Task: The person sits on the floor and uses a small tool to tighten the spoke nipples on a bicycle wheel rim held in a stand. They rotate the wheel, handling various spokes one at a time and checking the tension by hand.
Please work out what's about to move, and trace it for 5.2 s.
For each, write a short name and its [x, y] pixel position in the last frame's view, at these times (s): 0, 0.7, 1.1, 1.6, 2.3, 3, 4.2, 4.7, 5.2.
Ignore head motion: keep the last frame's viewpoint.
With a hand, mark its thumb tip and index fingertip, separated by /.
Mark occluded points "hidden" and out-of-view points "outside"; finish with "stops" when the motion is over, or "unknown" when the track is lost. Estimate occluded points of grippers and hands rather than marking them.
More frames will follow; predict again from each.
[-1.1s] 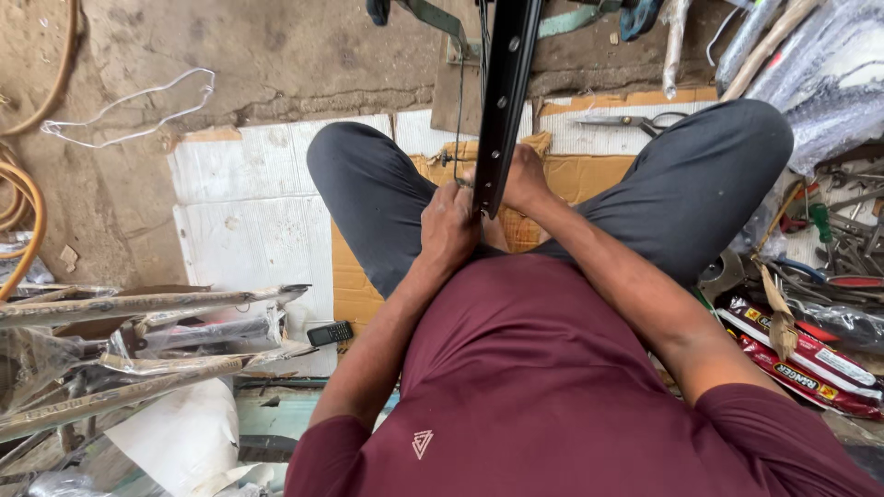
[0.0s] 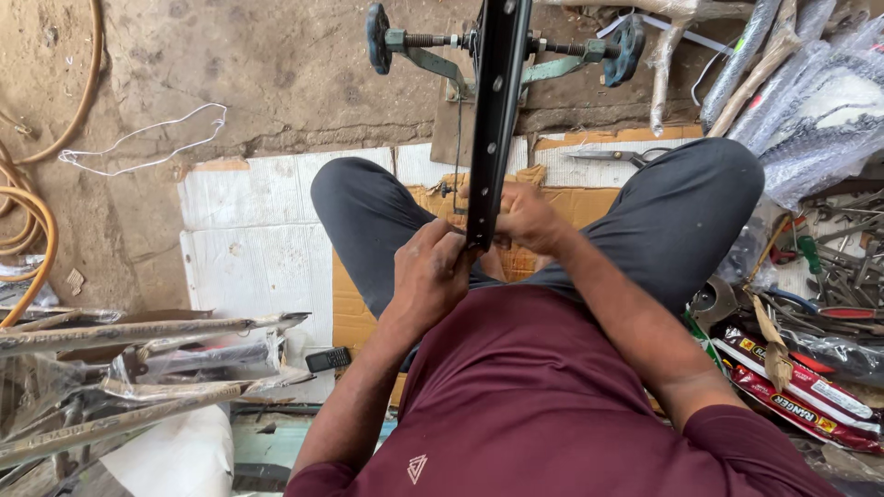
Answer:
black bicycle wheel: [497, 90] [502, 33] [501, 40] [503, 70] [506, 107] [506, 107] [505, 109] [488, 106] [486, 84]
small round metal spoke wrench: hidden hidden [505, 194] [542, 159] hidden hidden hidden hidden hidden
left hand: [475, 247]/[466, 247] [468, 201]/[473, 199] [446, 81]/[447, 66] unknown
right hand: [475, 227]/[466, 199] [481, 216]/[478, 222] [508, 189]/[499, 182] [549, 160]/[549, 138] [511, 110]/[513, 106] [522, 82]/[513, 103] [521, 81]/[509, 99] [492, 96]/[498, 99] [499, 98]/[508, 106]

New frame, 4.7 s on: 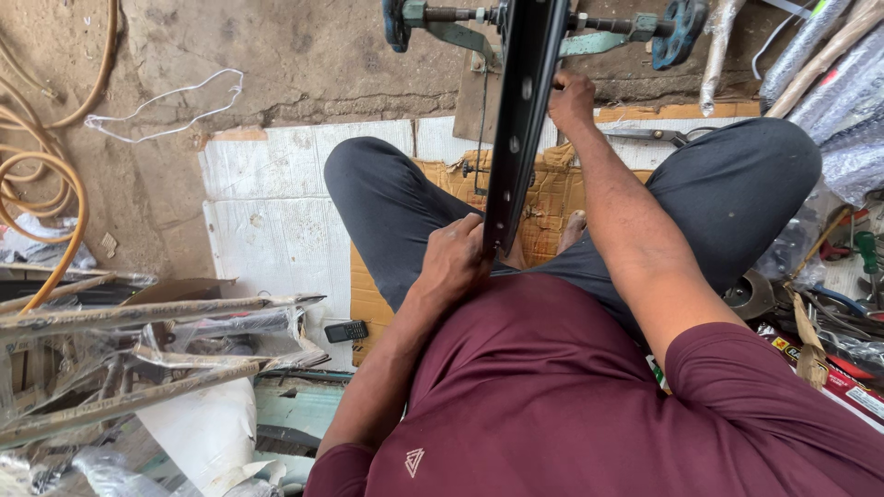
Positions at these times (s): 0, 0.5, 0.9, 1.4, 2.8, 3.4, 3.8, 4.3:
black bicycle wheel: [525, 97] [530, 93] [533, 99] [525, 104] [497, 155] [498, 145] [498, 141] [508, 117]
left hand: [493, 239]/[493, 230] [497, 233]/[481, 195] [504, 231]/[495, 219] [495, 244]/[499, 232] [516, 204]/[502, 199] [500, 220]/[512, 212] [506, 204]/[505, 198] [528, 222]/[520, 206]
right hand: [527, 76]/[534, 79] [535, 79]/[544, 87] [535, 77]/[543, 87] [533, 76]/[544, 86] [531, 179]/[522, 175] [513, 182]/[512, 184] [509, 182]/[508, 183] [505, 186]/[508, 190]

